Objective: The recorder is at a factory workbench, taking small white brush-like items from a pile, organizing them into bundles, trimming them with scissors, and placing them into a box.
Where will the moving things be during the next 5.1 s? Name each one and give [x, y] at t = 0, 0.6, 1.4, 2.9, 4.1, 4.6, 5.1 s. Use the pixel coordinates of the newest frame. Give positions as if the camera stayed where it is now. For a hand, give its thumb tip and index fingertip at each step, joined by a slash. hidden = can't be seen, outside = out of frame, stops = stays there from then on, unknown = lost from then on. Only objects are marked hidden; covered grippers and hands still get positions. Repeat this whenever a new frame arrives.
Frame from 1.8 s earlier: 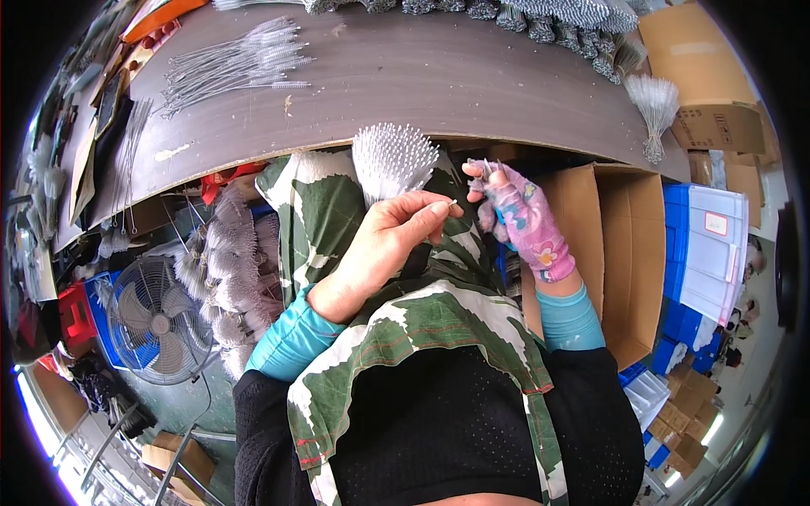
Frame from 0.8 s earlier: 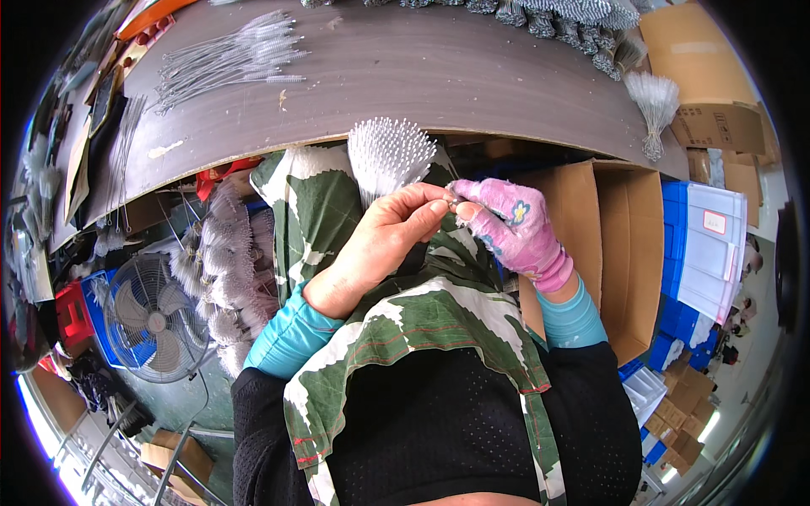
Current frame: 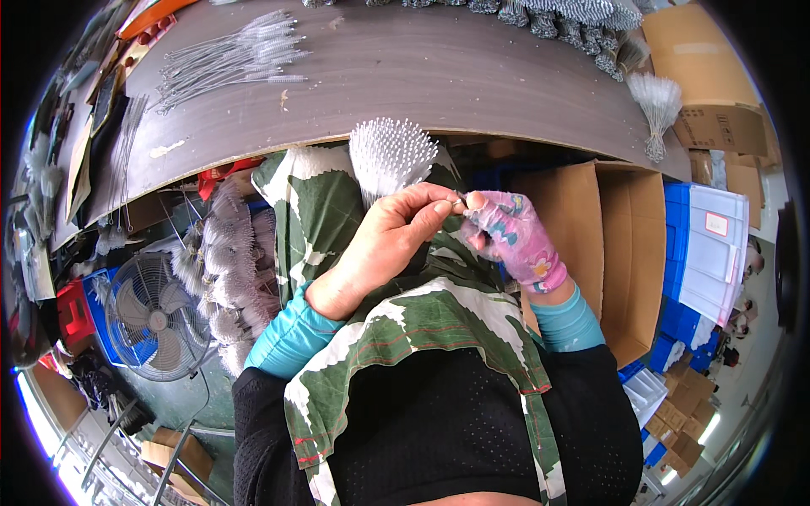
bundle of white wire brushes: [391, 163] [391, 163] [375, 166] [385, 159] [387, 166] [363, 157] [373, 159]
small thread snips: [464, 201] [490, 146] [443, 156] hidden [442, 149] [420, 140] [431, 137]
left hand: [448, 206]/[460, 204] [286, 54]/[297, 40] [409, 190]/[378, 159] [407, 183]/[394, 162] [399, 178]/[392, 160] [397, 173]/[390, 147] [401, 172]/[389, 141]
right hand: [474, 199]/[454, 212] [471, 147]/[463, 140] [419, 161]/[414, 151] [429, 156]/[450, 168] [420, 172]/[413, 117] [397, 159]/[393, 113] [416, 150]/[413, 127]

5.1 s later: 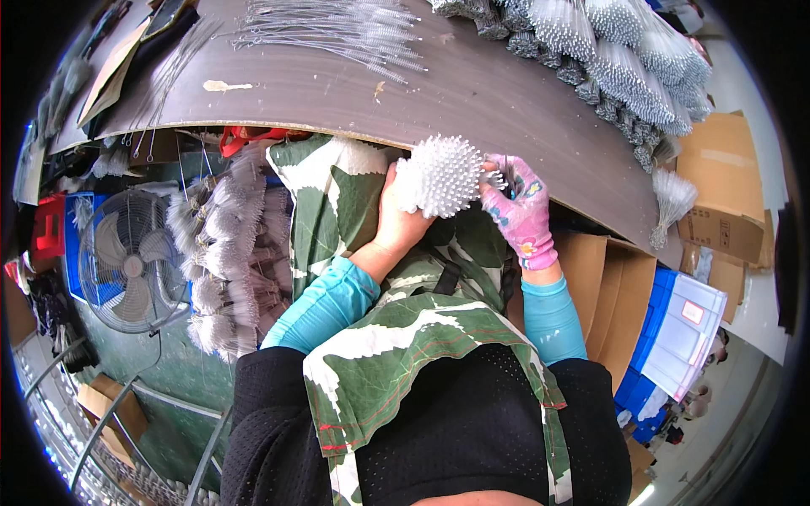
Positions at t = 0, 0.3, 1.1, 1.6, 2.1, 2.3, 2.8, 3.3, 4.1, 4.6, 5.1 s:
bundle of white wire brushes: [438, 180] [439, 187] [472, 180] [472, 196] [472, 198] [471, 199] [472, 198] [473, 199] [472, 180] [481, 202] [486, 205]
small thread snips: [497, 180] [496, 198] [565, 165] [549, 175] [568, 189] [563, 191] [550, 181] [557, 186] [558, 154] [567, 175] [569, 184]
left hand: [447, 197]/[445, 165] [430, 188]/[431, 163] [486, 195]/[485, 171] [482, 223]/[487, 198] [474, 214]/[481, 197] [471, 214]/[480, 197] [472, 214]/[482, 198] [479, 221]/[487, 198] [481, 192]/[486, 186] [488, 208]/[498, 195] [488, 212]/[500, 201]
right hand: [480, 186]/[485, 164] [476, 204]/[481, 174] [529, 167]/[540, 152] [521, 182]/[528, 162] [538, 193]/[545, 187] [530, 199]/[534, 178] [516, 181]/[528, 167] [518, 189]/[531, 185] [537, 154]/[542, 138] [540, 179]/[542, 152] [545, 188]/[542, 151]

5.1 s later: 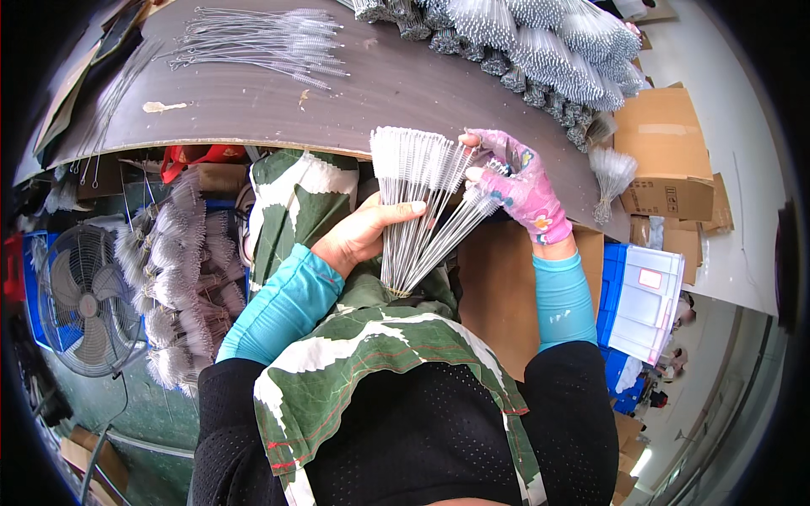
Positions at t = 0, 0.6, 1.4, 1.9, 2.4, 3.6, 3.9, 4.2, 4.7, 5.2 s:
bundle of white wire brushes: [418, 199] [421, 196] [409, 192] [415, 193] [418, 190] [408, 195] [411, 196] [438, 198] [434, 209] [433, 209]
small thread snips: [499, 166] [500, 146] [479, 149] [548, 119] [447, 96] [479, 151] [476, 151] [495, 140] [514, 167] [511, 165]
single thin wire brush: hidden hidden hidden [498, 129] [378, 35] hidden hidden hidden hidden hidden
left hand: [421, 206]/[433, 195] [430, 209]/[435, 192] [423, 209]/[424, 188] [420, 211]/[423, 187] [429, 213]/[433, 191] [406, 203]/[415, 180] [410, 205]/[421, 187] [442, 203]/[447, 187] [430, 207]/[438, 203] [436, 220]/[443, 202]
right hand: [475, 173]/[469, 138] [468, 158]/[462, 147] [449, 165]/[448, 153] [552, 83]/[549, 83] [442, 51]/[426, 50] [459, 171]/[451, 144] [458, 169]/[454, 146] [464, 157]/[473, 153] [484, 184]/[479, 152] [476, 180]/[483, 159]

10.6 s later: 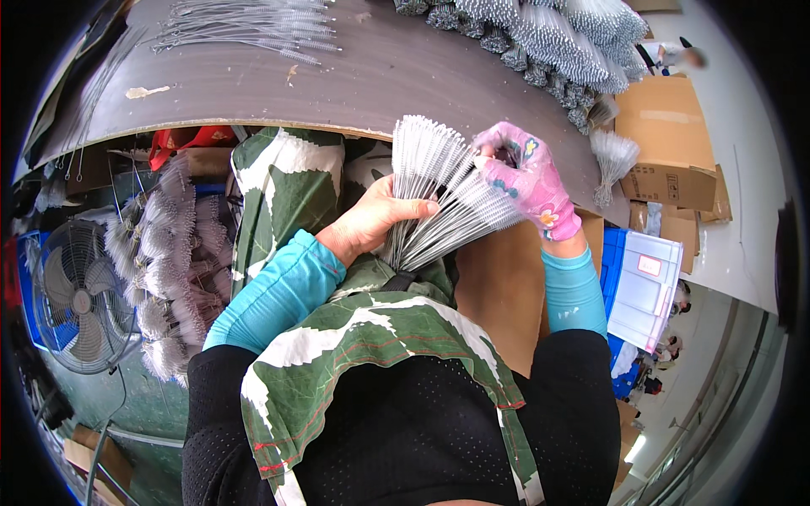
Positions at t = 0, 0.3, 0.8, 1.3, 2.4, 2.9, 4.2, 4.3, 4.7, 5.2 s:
small thread snips: [508, 154] [509, 152] [513, 161] [503, 154] [496, 152] [509, 160] [489, 143] [491, 144] [490, 141] [505, 157]
left hand: [437, 205]/[442, 186] [439, 210]/[441, 188] [433, 195]/[436, 188] [435, 204]/[440, 191] [435, 206]/[445, 188] [427, 208]/[443, 189] [436, 207]/[438, 188] [435, 207]/[439, 186] [424, 191]/[432, 188] [420, 182]/[437, 177]
right hand: [478, 164]/[479, 148] [479, 171]/[477, 157] [486, 185]/[479, 160] [472, 165]/[474, 154] [464, 160]/[473, 146] [479, 176]/[476, 151] [460, 156]/[457, 129] [460, 156]/[461, 135] [461, 153]/[461, 134] [480, 172]/[476, 147]

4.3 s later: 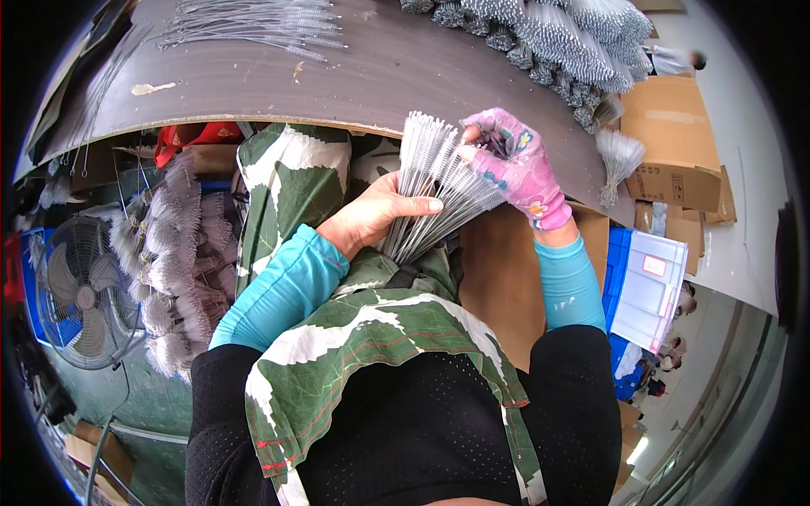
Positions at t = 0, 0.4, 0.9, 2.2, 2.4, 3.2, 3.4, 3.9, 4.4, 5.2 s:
small thread snips: [496, 142] [495, 139] [511, 155] [498, 143] [496, 137] [503, 145] [503, 146] [511, 151] [504, 137] [479, 149]
left hand: [440, 205]/[444, 184] [429, 189]/[437, 186] [425, 180]/[442, 175] [430, 190]/[433, 190] [436, 198]/[439, 191] [434, 195]/[441, 185] [433, 198]/[441, 186] [429, 185]/[443, 183] [438, 186]/[448, 185] [411, 181]/[432, 184]
right hand: [465, 154]/[466, 133] [466, 151]/[467, 132] [485, 170]/[481, 145] [468, 156]/[468, 137] [466, 154]/[466, 136] [473, 162]/[467, 150] [477, 156]/[470, 139] [479, 166]/[479, 149] [478, 151]/[481, 137] [458, 163]/[455, 145]

